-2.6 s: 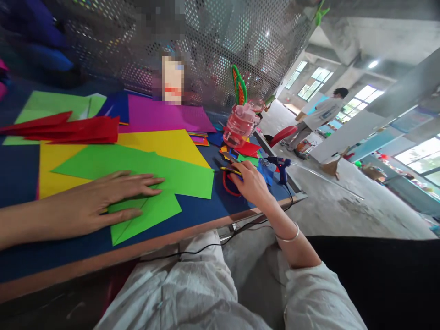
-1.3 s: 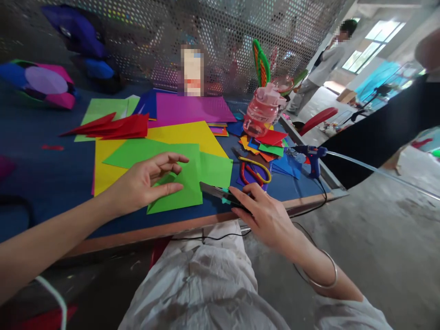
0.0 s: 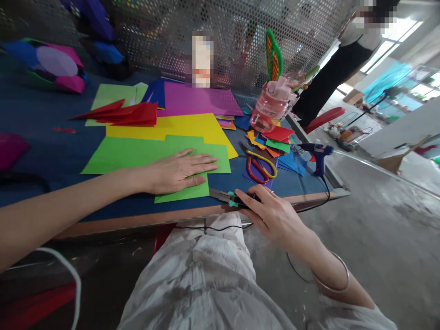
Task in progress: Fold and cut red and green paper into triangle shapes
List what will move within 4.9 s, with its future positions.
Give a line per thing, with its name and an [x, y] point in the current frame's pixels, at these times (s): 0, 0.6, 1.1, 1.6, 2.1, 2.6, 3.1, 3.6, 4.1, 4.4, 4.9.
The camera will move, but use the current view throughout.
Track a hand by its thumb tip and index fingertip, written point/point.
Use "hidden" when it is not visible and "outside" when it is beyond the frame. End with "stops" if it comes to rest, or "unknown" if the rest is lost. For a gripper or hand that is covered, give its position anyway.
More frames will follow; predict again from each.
green and black utility knife: [235, 200] [230, 198] [230, 200] [227, 204] [224, 206] [223, 207] [227, 196] [224, 198] [221, 198] [219, 202] [215, 202]
long green paper strip: [151, 156] [150, 158] [150, 158] [150, 158] [150, 158] [150, 158] [133, 166] stops
right hand: [243, 207]/[236, 192] [235, 207]/[225, 190] [236, 208]/[225, 193] [233, 212]/[223, 194] [231, 215]/[222, 196] [232, 217]/[222, 198] [235, 203]/[224, 188] [233, 204]/[221, 190] [228, 206]/[217, 191] [229, 207]/[217, 194] [225, 209]/[211, 196]

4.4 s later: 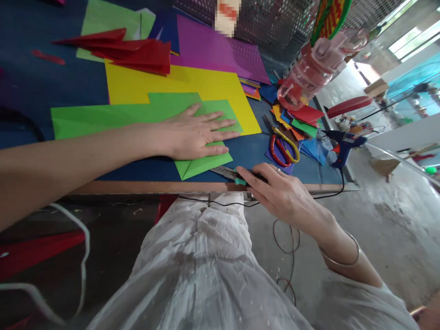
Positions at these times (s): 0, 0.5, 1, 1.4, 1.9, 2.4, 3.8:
green and black utility knife: [240, 178] [236, 177] [230, 177] [227, 179] [224, 182] [222, 183] [304, 135]
right hand: [251, 185]/[237, 168] [247, 186]/[231, 170] [244, 185]/[227, 170] [241, 186]/[224, 172] [239, 187]/[220, 174] [235, 187]/[218, 175] [303, 140]/[303, 125]

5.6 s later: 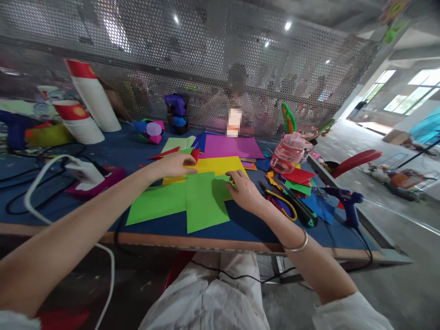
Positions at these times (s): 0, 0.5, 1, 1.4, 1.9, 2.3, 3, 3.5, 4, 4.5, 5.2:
small green paper sheet: [206, 201] [210, 201] [211, 195] [210, 198] [212, 200] [217, 196] [211, 221] [211, 219] [219, 212] [218, 211] [214, 210]
left hand: [198, 172]/[197, 164] [202, 183]/[200, 176] [210, 213]/[217, 190] [209, 227]/[216, 205] [201, 224]/[208, 197] [199, 221]/[207, 192] [198, 237]/[223, 220] [189, 242]/[216, 221] [208, 209]/[209, 213] [206, 212]/[209, 202] [219, 236]/[229, 211]
right hand: [228, 184]/[223, 176] [228, 186]/[223, 177] [209, 233]/[210, 196] [212, 231]/[213, 204] [209, 236]/[216, 204] [224, 217]/[225, 218] [237, 241]/[227, 234] [229, 236]/[224, 231] [232, 214]/[233, 224] [232, 207]/[232, 222] [231, 206]/[231, 222]

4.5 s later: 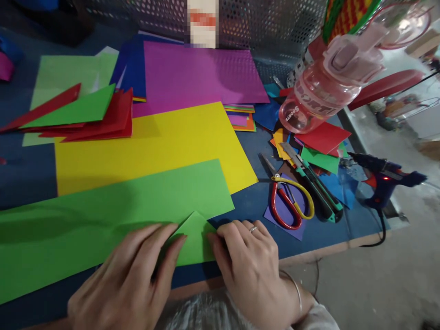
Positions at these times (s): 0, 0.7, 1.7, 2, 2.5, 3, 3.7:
left hand: [172, 244]/[174, 226] [201, 286]/[212, 244] [192, 273]/[210, 246] [187, 276]/[207, 246] [186, 274]/[208, 245] [197, 296]/[210, 246] outside/[207, 244]
right hand: [218, 233]/[220, 250] [215, 230]/[219, 249] [229, 238]/[234, 208] [233, 239]/[244, 204] [244, 242]/[245, 204] [252, 265]/[232, 232] [229, 283]/[201, 266]

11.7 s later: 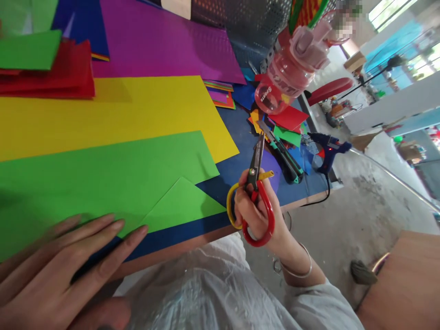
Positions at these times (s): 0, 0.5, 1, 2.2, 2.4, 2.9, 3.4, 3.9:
small green paper sheet: hidden [179, 207] [185, 217] [177, 212] [174, 215] [183, 220] [176, 211] [171, 197]
red and yellow scissors: [252, 196] [276, 167] [273, 158] stops
right hand: [232, 192]/[238, 185] [265, 168]/[268, 155] [250, 189]/[246, 168] [218, 280]/[207, 278] [211, 272]/[195, 264] [223, 221]/[195, 220] [221, 217]/[196, 214] [204, 198]/[209, 207]

